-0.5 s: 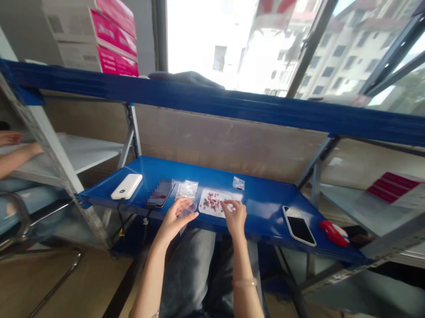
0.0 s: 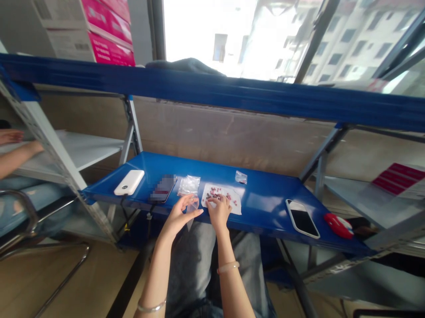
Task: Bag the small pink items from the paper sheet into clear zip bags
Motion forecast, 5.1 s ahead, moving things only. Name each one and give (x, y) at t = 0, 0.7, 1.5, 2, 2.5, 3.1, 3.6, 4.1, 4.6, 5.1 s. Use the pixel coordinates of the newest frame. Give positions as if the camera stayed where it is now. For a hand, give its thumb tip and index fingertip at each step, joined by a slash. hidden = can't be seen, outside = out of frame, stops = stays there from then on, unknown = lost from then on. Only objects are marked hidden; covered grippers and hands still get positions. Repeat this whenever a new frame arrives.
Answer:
small clear zip bag: (191, 215) (197, 211) (196, 212) (197, 209) (197, 213) stops
left hand: (202, 210)/(195, 195) (206, 211)/(203, 199) stops
right hand: (209, 201)/(207, 201) (207, 197)/(205, 196) (205, 197)/(204, 198) (203, 197)/(204, 199) (235, 200)/(233, 198) (238, 203)/(237, 204) (228, 200)/(227, 201) (207, 202)/(205, 202) (236, 208)/(238, 200) (234, 207)/(234, 202)

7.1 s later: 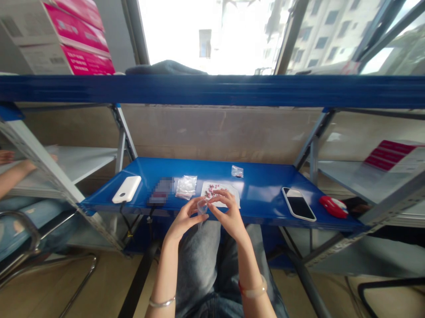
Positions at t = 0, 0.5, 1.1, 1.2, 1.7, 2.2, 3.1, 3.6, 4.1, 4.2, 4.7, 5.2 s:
left hand: (208, 215)/(206, 199) (208, 216)/(207, 200) (209, 216)/(207, 200) (208, 216)/(206, 200) (208, 215)/(205, 199) (207, 215)/(206, 199) (210, 219)/(209, 202) (209, 219)/(209, 201) (209, 219)/(208, 201) (209, 219)/(208, 201) (208, 212)/(209, 201) (198, 203)/(209, 206)
right hand: (210, 204)/(209, 203) (227, 197)/(225, 194) (233, 203)/(234, 196) (233, 203)/(235, 195) (235, 201)/(236, 195) (232, 201)/(231, 201) (209, 206)/(206, 206) (225, 202)/(226, 199) (226, 202)/(226, 201) (226, 202)/(226, 201) (221, 196)/(220, 194) (211, 205)/(207, 201)

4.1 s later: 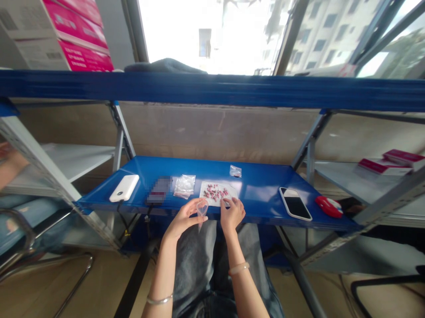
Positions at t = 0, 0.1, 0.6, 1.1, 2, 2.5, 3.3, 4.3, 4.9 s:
left hand: (207, 218)/(206, 200) (207, 218)/(206, 200) (206, 211)/(207, 200) (196, 202)/(207, 205) (200, 201)/(197, 201) (199, 200)/(196, 201) (203, 202)/(203, 203) (205, 204)/(205, 205) (205, 204)/(205, 206)
right hand: (224, 201)/(224, 200) (224, 201)/(224, 200) (219, 195)/(218, 194) (209, 204)/(205, 201) (214, 200)/(213, 203) (216, 199)/(214, 201) (213, 201)/(211, 203) (209, 203)/(208, 205) (209, 204)/(209, 207)

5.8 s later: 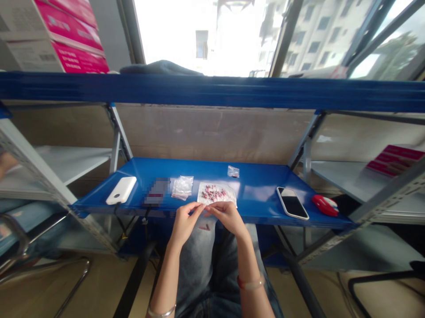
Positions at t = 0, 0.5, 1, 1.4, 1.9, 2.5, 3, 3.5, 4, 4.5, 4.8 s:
small clear zip bag: (206, 219) (206, 221) (202, 215) (226, 176) (233, 171) stops
small clear zip bag: hidden hidden hidden hidden hidden hidden (184, 183) (190, 187) (194, 189) (213, 191) (215, 191)
left hand: (205, 205)/(208, 207) (201, 205)/(203, 211) (194, 198)/(196, 200) (198, 201)/(197, 196) (200, 203)/(202, 201) (190, 198)/(195, 196) (182, 193)/(178, 183) (190, 193)/(183, 190) (188, 191)/(183, 189) (174, 188)/(168, 183) (184, 188)/(179, 183)
right hand: (207, 208)/(204, 210) (211, 210)/(205, 212) (204, 218)/(200, 217) (230, 185)/(227, 183) (235, 176)/(237, 174) (227, 177)/(223, 173) (202, 193)/(199, 190) (196, 205)/(196, 197) (196, 203)/(191, 199) (220, 192)/(218, 191) (221, 193)/(220, 193)

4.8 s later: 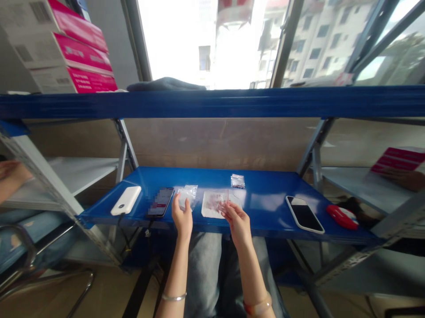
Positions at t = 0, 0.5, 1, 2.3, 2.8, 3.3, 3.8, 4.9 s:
small clear zip bag: (220, 201) (226, 207) (214, 222) (207, 222) (208, 226) (205, 228) (196, 218) (198, 225)
left hand: (187, 199)/(182, 193) (217, 213)/(218, 204) (215, 213)/(210, 221) (204, 213)/(203, 223) (209, 217)/(207, 228) (207, 236)/(210, 213) (205, 220)/(199, 206) (203, 217)/(201, 208)
right hand: (226, 204)/(225, 203) (222, 208)/(214, 210) (210, 225)/(209, 236) (211, 211)/(215, 224) (207, 224)/(203, 221) (206, 228)/(204, 220) (226, 199)/(223, 195) (216, 188)/(216, 187)

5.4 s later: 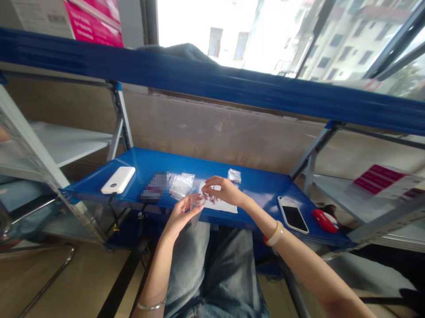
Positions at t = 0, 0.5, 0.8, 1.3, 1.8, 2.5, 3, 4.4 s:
right hand: (205, 189)/(202, 191) (217, 187)/(213, 185) (216, 188)/(215, 188) (211, 185)/(211, 184) (206, 189)/(204, 187) (214, 188)/(213, 188) (198, 201)/(197, 200) (211, 188)/(210, 189)

